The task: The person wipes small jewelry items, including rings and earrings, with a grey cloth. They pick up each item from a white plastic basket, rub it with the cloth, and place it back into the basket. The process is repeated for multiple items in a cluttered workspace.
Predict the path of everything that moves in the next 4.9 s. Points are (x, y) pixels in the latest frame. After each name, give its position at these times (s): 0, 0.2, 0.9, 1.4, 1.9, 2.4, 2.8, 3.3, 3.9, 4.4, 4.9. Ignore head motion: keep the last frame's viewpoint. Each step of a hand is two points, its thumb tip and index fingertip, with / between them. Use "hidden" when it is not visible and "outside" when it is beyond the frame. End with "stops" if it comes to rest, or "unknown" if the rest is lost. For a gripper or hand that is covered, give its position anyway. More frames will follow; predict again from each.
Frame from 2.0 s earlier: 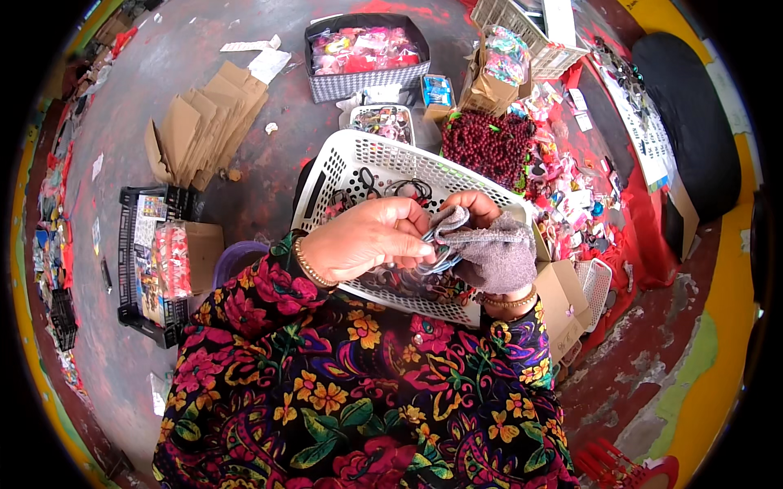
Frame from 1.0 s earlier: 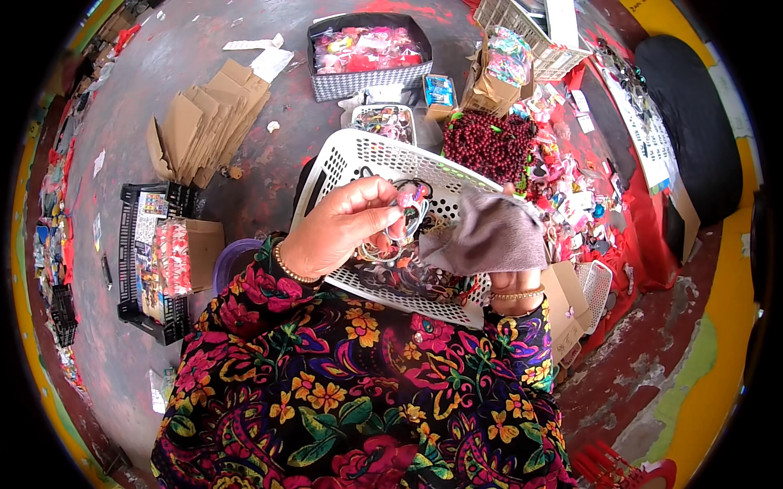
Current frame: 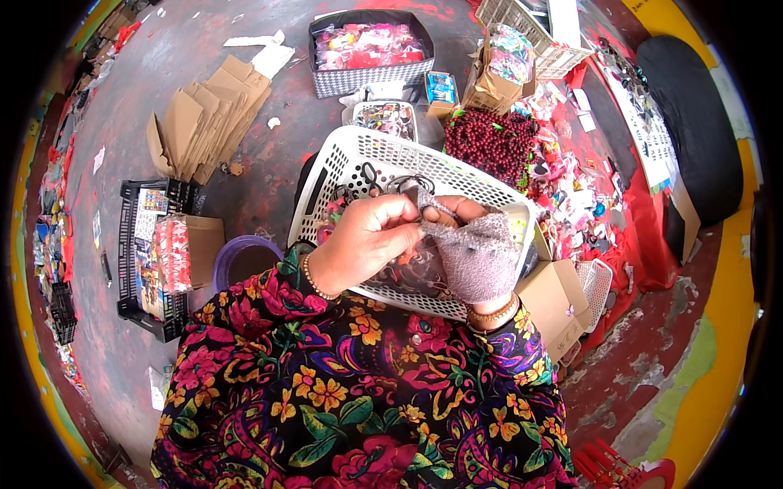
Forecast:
grey cloth: (475, 254) (473, 256) (474, 237) (472, 260) (475, 258) (473, 241) (477, 256) (485, 230) (478, 251) (472, 261) (475, 264)
bunch of beaded hair ties: (416, 248) (416, 249) (422, 233) (413, 250) (424, 251) (422, 233) (419, 250) (423, 238) (428, 240) (417, 201) (422, 217)
left hand: (419, 231)/(414, 237) (425, 235)/(420, 239) (408, 218)/(421, 219) (414, 223)/(416, 235) (421, 238)/(429, 249) (406, 219)/(425, 220) (420, 235)/(431, 241) (407, 225)/(424, 231) (419, 238)/(429, 240) (419, 216)/(418, 218) (422, 233)/(426, 233)
right hand: (424, 221)/(423, 210) (432, 218)/(424, 212) (432, 240)/(446, 206) (429, 224)/(428, 224) (432, 236)/(436, 205) (427, 232)/(430, 198) (431, 246)/(430, 215) (455, 204)/(460, 181) (444, 218)/(442, 205) (428, 214)/(432, 211) (440, 213)/(444, 231)

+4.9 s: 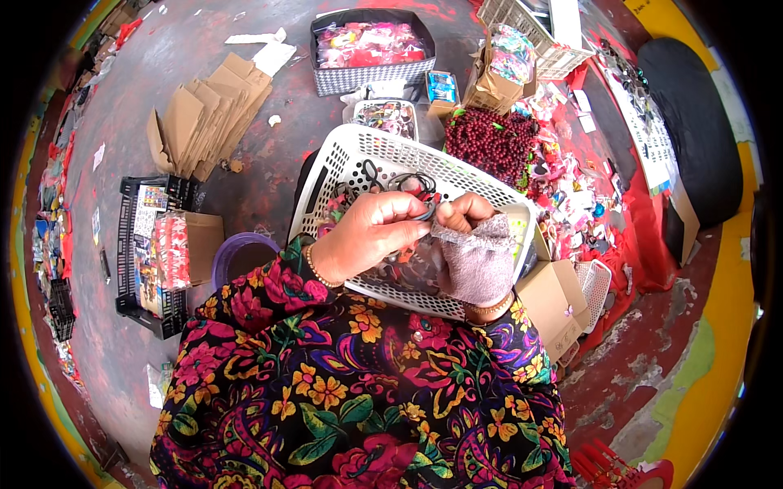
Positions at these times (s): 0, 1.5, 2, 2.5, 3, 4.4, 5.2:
grey cloth: (475, 260) (487, 232) (472, 260) (485, 236) (470, 250) (486, 212) (461, 236)
bunch of beaded hair ties: (422, 214) (420, 224) (414, 249) (425, 218) (413, 184) (480, 157) (410, 199)
left hand: (422, 229)/(426, 229) (405, 205)/(426, 208) (419, 221)/(433, 229) (403, 186)/(435, 205) (376, 171)/(418, 172) (431, 225)/(440, 193) (409, 155)/(428, 156)
right hand: (440, 209)/(444, 227) (477, 201)/(480, 178) (424, 219)/(418, 204) (471, 195)/(460, 184) (458, 214)/(461, 190) (511, 179)/(495, 148) (431, 200)/(424, 164)

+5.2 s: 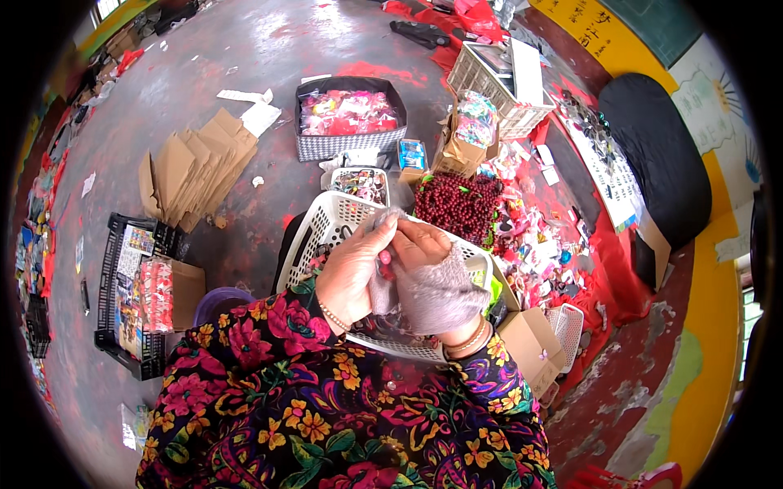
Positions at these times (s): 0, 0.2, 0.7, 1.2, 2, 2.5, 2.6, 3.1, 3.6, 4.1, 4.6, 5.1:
grey cloth: (428, 286) (430, 269) (427, 272) (428, 276) (421, 271) (422, 267) (417, 275) (399, 311) (349, 355) (347, 303) (347, 250) (315, 238)
bunch of beaded hair ties: (384, 257) (378, 254) (372, 246) hidden hidden hidden hidden hidden hidden hidden hidden hidden
left hand: (384, 220)/(400, 220) (379, 217)/(395, 213) (371, 211)/(387, 205) (413, 242)/(421, 208) (388, 223)/(422, 206) (383, 221)/(420, 208) (365, 203)/(408, 192) (347, 203)/(388, 181) (331, 234)/(376, 185) (323, 221)/(371, 183) (310, 185)/(364, 157) (313, 207)/(368, 176)
right hand: (402, 257)/(396, 227) (417, 244)/(414, 219) (423, 249)/(417, 221) (416, 230)/(427, 191) (391, 214)/(405, 164) (387, 215)/(401, 165) (382, 226)/(390, 181) (343, 262)/(350, 215) (341, 278)/(346, 213) (337, 248)/(365, 172) (335, 279)/(357, 208) (341, 262)/(357, 195)

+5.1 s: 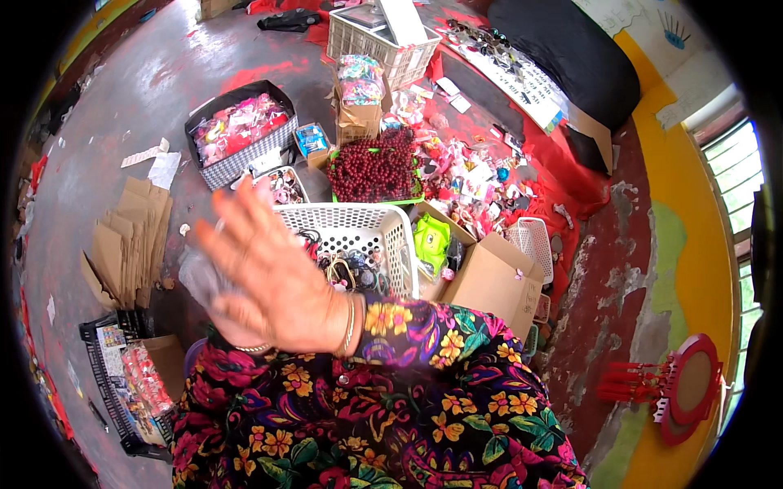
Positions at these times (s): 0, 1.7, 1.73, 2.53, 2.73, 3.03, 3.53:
grey cloth: (202, 276) (264, 230) (278, 227) (289, 234) (277, 241) (263, 246) (287, 236)
left hand: (193, 248)/(228, 194) (233, 219)/(263, 195) (235, 220)/(263, 196) (232, 235)/(257, 206) (236, 238)/(249, 201) (246, 234)/(253, 200) (236, 243)/(252, 206)
right hand: (233, 286)/(212, 222) (282, 250)/(294, 189) (281, 258)/(290, 196) (387, 157)/(355, 179) (351, 185)/(330, 206) (290, 228)/(302, 225) (348, 195)/(322, 187)

